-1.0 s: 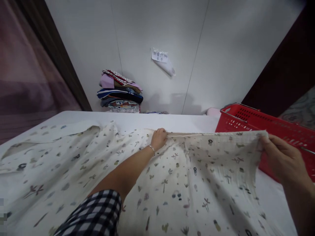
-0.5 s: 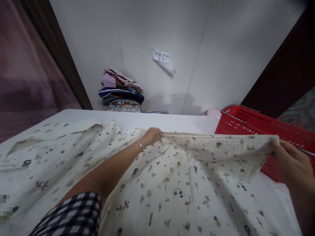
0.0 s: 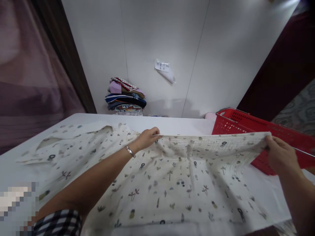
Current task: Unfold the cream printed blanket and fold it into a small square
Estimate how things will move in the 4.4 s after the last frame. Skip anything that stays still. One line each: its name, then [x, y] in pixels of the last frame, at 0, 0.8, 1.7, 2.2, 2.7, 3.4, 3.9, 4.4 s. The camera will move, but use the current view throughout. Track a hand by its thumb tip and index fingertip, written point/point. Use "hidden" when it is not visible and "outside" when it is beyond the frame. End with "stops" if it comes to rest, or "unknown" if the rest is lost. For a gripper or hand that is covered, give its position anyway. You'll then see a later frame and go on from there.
cream printed blanket: [150, 177] [153, 166] [153, 150] [161, 159] [154, 163] [151, 159] [161, 166] [153, 163]
left hand: [161, 137]/[160, 136] [151, 116]/[148, 118] [162, 184]/[165, 187] [174, 197]/[171, 197] [188, 193]/[182, 192] [178, 200]/[175, 194] [147, 174]/[142, 166] [135, 190]/[138, 177]
right hand: [265, 138]/[262, 137] [231, 120]/[233, 126] [254, 153]/[252, 153] unknown

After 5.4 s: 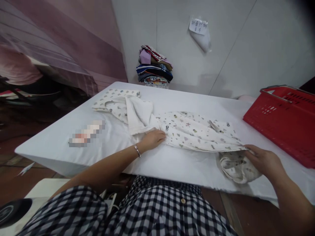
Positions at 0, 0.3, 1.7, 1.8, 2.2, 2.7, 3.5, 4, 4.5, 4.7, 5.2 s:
cream printed blanket: [177, 130] [178, 130] [193, 119] [197, 110] [197, 127] [195, 130] [195, 130] [189, 133] [190, 140] stops
left hand: [165, 139]/[166, 140] [164, 140]/[163, 142] [154, 99]/[154, 100] [158, 84]/[158, 84] [175, 94]/[173, 96] [184, 108]/[182, 110] [179, 140]/[182, 138] [161, 139]/[166, 140] [151, 159]/[159, 146] [132, 153]/[138, 146] [163, 115]/[164, 114]
right hand: [245, 151]/[244, 148] [245, 152]/[244, 149] [270, 122]/[268, 121] [286, 112]/[284, 110] [260, 119]/[259, 120] unknown

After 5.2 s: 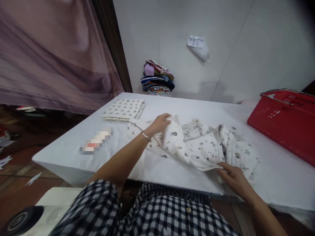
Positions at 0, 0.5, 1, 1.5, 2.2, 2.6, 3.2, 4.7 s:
cream printed blanket: [197, 144] [197, 147] [197, 149] [197, 148] [193, 150] [192, 147] [189, 145] [194, 138]
left hand: [168, 121]/[169, 120] [157, 136]/[158, 135] [154, 138]/[155, 137] [162, 139]/[162, 140] [148, 157]/[147, 159] [151, 151]/[150, 152] [146, 148]/[145, 152] [163, 146]/[161, 148]
right hand: [217, 169]/[212, 167] [217, 169]/[213, 170] [214, 169]/[210, 168] [214, 169]/[210, 169] [211, 168]/[209, 167] [209, 162]/[208, 161] [201, 156]/[204, 160] [173, 148]/[172, 151]

